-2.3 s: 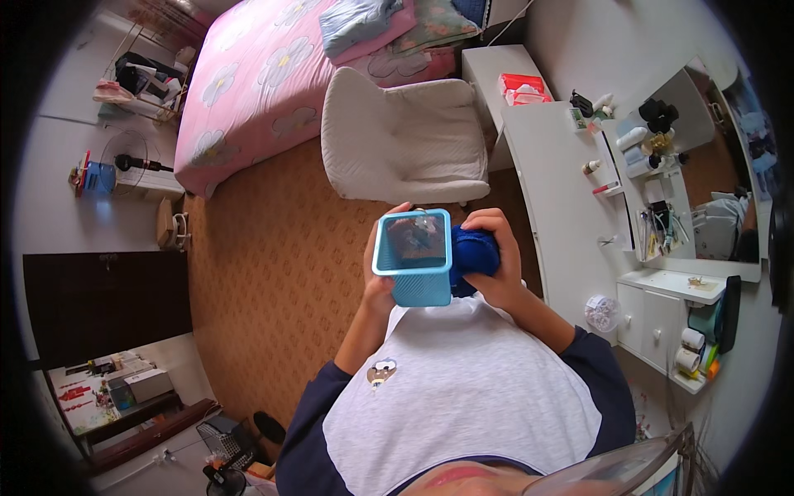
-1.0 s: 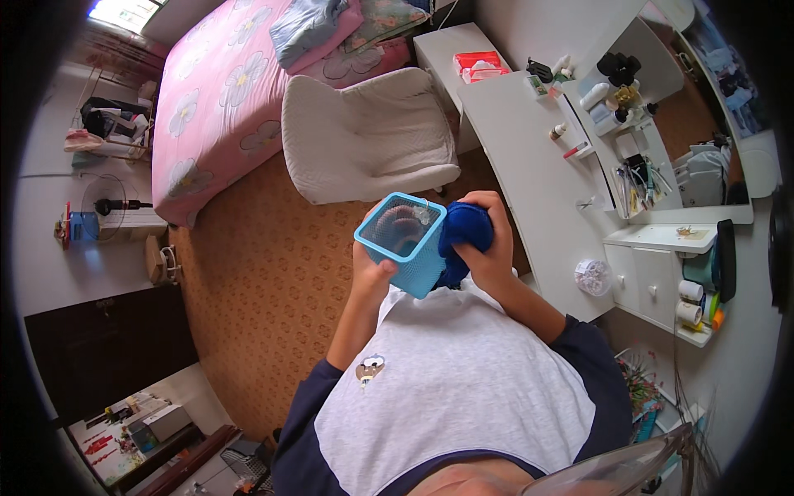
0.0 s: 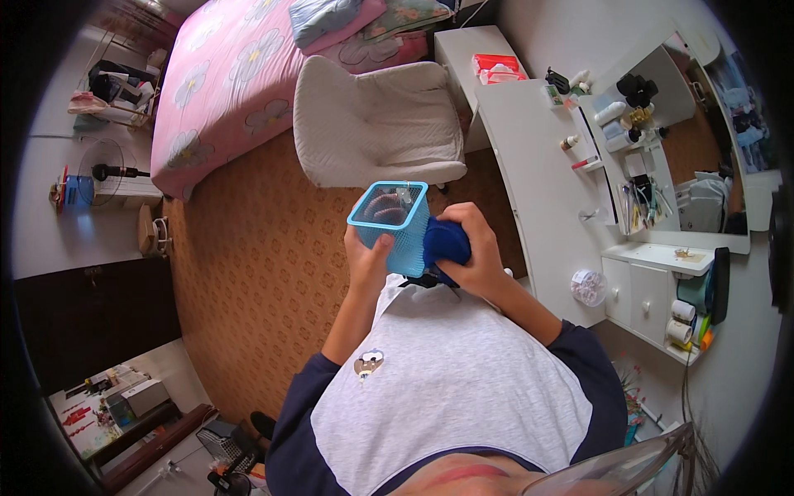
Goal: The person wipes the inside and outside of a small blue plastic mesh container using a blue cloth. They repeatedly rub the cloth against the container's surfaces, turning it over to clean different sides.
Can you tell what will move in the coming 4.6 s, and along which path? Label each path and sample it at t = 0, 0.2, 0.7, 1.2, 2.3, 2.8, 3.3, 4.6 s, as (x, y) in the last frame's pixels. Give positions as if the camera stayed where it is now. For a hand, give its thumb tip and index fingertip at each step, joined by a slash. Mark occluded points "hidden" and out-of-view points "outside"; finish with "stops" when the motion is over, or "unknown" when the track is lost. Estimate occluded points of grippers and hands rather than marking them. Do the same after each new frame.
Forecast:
light blue mesh container: (395, 226) (399, 228) (388, 231) (366, 233) (315, 231) (360, 267) (386, 250) (439, 230)
dark blue cloth: (445, 244) (444, 255) (427, 263) (417, 250) (369, 212) (370, 210) (445, 208) (493, 195)
left hand: (392, 236)/(380, 199) (399, 241)/(383, 199) (393, 247)/(369, 202) (378, 253)/(348, 201) (290, 238)/(323, 200) (343, 237)/(373, 219) (337, 228)/(421, 203) (422, 193)/(475, 188)
right hand: (439, 261)/(442, 221) (437, 266)/(440, 229) (421, 272)/(420, 235) (409, 260)/(408, 221) (362, 224)/(365, 189) (372, 226)/(367, 191) (670, 243)/(690, 225) (712, 302)/(733, 286)

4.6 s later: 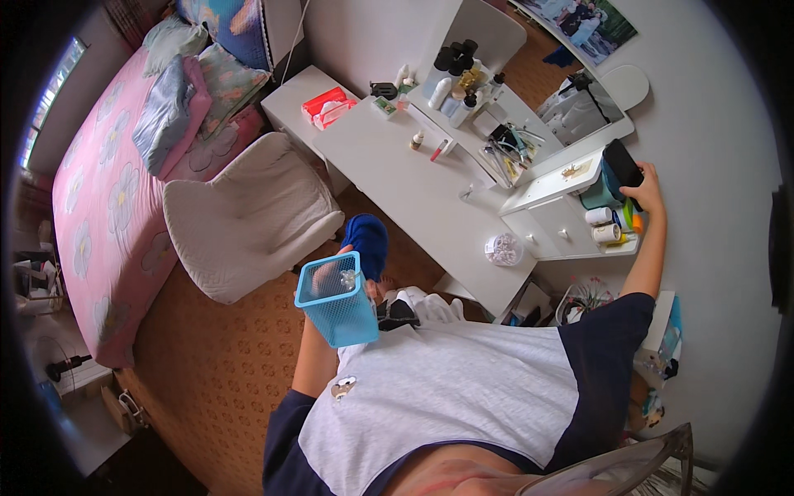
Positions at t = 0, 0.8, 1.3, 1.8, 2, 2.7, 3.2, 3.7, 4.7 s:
light blue mesh container: (337, 298) (369, 292) (427, 293) (458, 300) (455, 300) hidden hidden hidden hidden
dark blue cloth: (365, 242) (417, 263) (465, 263) (489, 261) (486, 261) hidden hidden hidden hidden
black smartphone: (623, 165) (699, 365) (686, 342) (667, 327) stops
left hand: (306, 276)/(347, 245) (392, 262)/(410, 259) (448, 269)/(460, 263) (464, 271)/(476, 261) (462, 269)/(473, 260) unknown
right hand: (625, 189)/(637, 163) (693, 362)/(699, 376) (678, 342)/(682, 353) (663, 328)/(671, 335) (665, 328)/(676, 334) (667, 336)/(667, 346) (667, 339)/(666, 347) (663, 334)/(662, 338) (666, 333)/(663, 337)

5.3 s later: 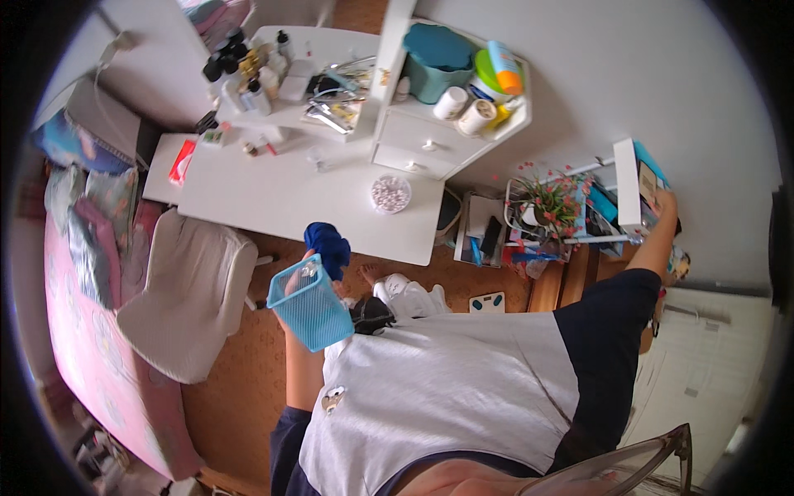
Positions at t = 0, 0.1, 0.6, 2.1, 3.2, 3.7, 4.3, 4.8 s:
light blue mesh container: (309, 304) (308, 306) (291, 336) (302, 309) (329, 324) (338, 330) hidden hidden
dark blue cloth: (328, 247) (324, 250) (298, 270) (347, 279) (384, 292) (359, 283) hidden hidden
left hand: (289, 276)/(311, 255) (283, 279)/(309, 258) (258, 329)/(288, 277) (296, 314)/(271, 271) (331, 351)/(311, 266) (349, 372)/(294, 288) (392, 495)/(378, 489) outside
right hand: (647, 186)/(649, 188) (654, 182)/(655, 185) (531, 163)/(531, 137) (349, 307)/(339, 246) (380, 327)/(366, 269) (380, 343)/(337, 271) unknown

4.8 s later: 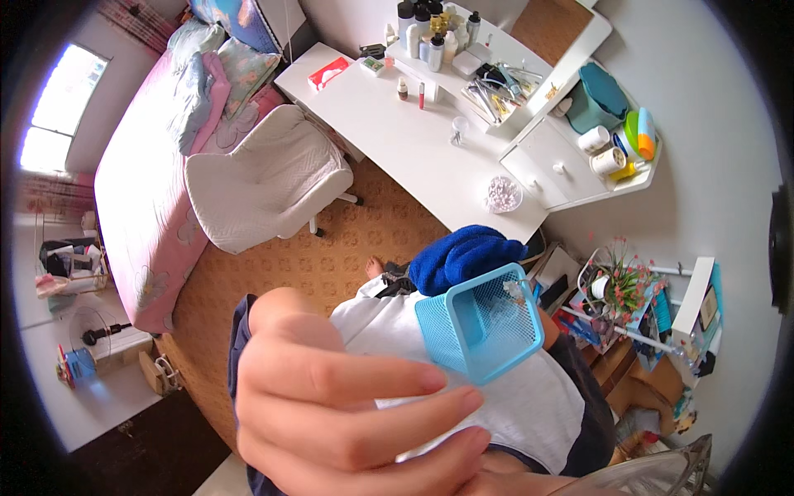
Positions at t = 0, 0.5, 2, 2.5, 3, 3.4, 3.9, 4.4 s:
light blue mesh container: hidden hidden (412, 241) (420, 235) (414, 239) (421, 238) (432, 242) (453, 232)
dark blue cloth: hidden hidden (476, 253) (465, 258) (453, 283) (461, 281) (464, 287) (488, 270)
left hand: (433, 477)/(447, 471) (586, 395)/(602, 368) (381, 260)/(407, 199) (409, 244)/(410, 198) (405, 255)/(400, 218) (418, 254)/(407, 210) (424, 251)/(422, 222) (453, 244)/(441, 210)

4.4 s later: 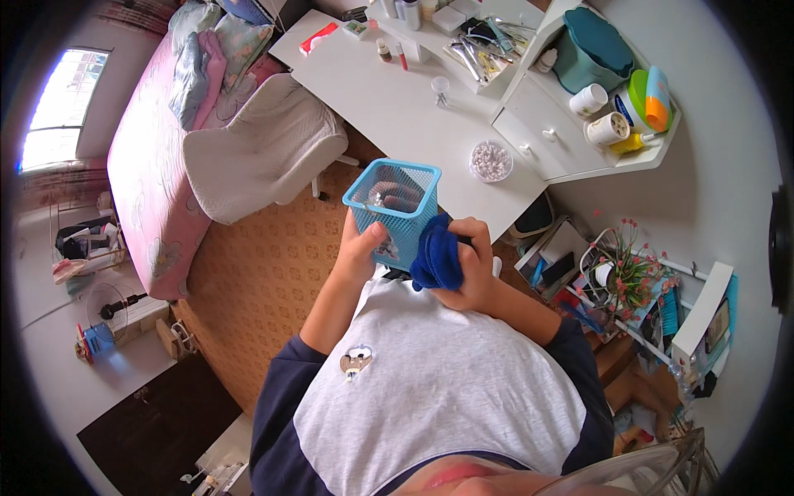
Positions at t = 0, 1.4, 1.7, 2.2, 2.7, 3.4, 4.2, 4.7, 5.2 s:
light blue mesh container: (393, 211) (299, 166) (290, 166) (274, 152) (292, 143) (334, 127) (340, 135) (354, 132) (357, 147)
dark blue cloth: (438, 255) (316, 213) (307, 182) (288, 170) (324, 147) (331, 167) (363, 155) (370, 150) (437, 118)
left hand: (381, 227)/(391, 184) (269, 167)/(306, 153) (264, 162)/(302, 145) (253, 149)/(282, 137) (268, 140)/(298, 123) (314, 137)/(328, 112) (308, 119)/(350, 114) (323, 113)/(360, 117) (307, 114)/(374, 112)
right hand: (425, 279)/(442, 244) (325, 232)/(319, 195) (310, 206)/(299, 179) (286, 187)/(282, 154) (314, 170)/(324, 136) (338, 195)/(334, 166) (359, 182)/(363, 147) (369, 172)/(376, 139) (442, 145)/(446, 107)

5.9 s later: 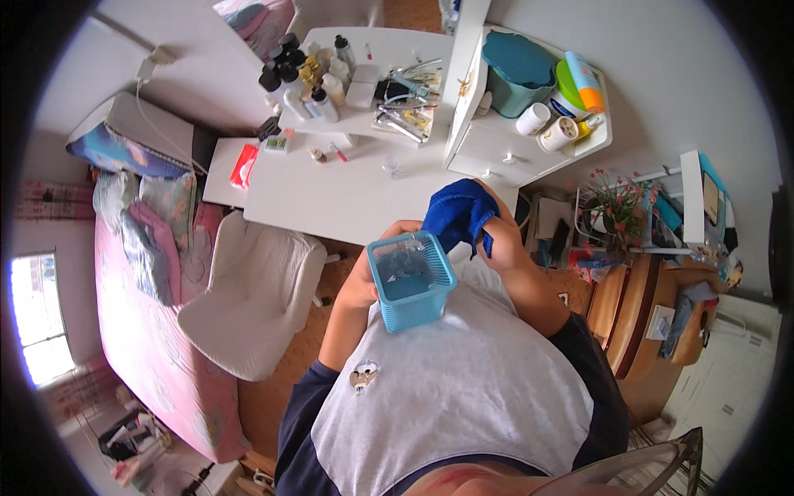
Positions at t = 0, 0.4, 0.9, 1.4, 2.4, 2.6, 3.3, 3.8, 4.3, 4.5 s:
light blue mesh container: (411, 280) (366, 251) (380, 237) (398, 243) (415, 267) (411, 264) (412, 261) (427, 265) (435, 272) (428, 266)
dark blue cloth: (458, 216) (458, 223) (447, 233) (454, 241) (456, 238) (458, 236) (452, 254) (460, 261) (488, 260) (521, 242)
left hand: (376, 296)/(423, 232) (321, 254)/(399, 213) (385, 207)/(420, 199) (333, 233)/(437, 202) (394, 245)/(439, 218) (361, 253)/(427, 215) (428, 288)/(416, 224) (456, 303)/(429, 218) (461, 316)/(426, 229) (452, 308)/(409, 226)
right hand: (473, 216)/(450, 182) (512, 230)/(464, 196) (463, 238)/(451, 215) (444, 242)/(436, 224) (450, 244)/(447, 210) (465, 234)/(453, 227) (457, 285)/(451, 258) (469, 289)/(422, 254) (505, 281)/(488, 215) (562, 227)/(530, 175)

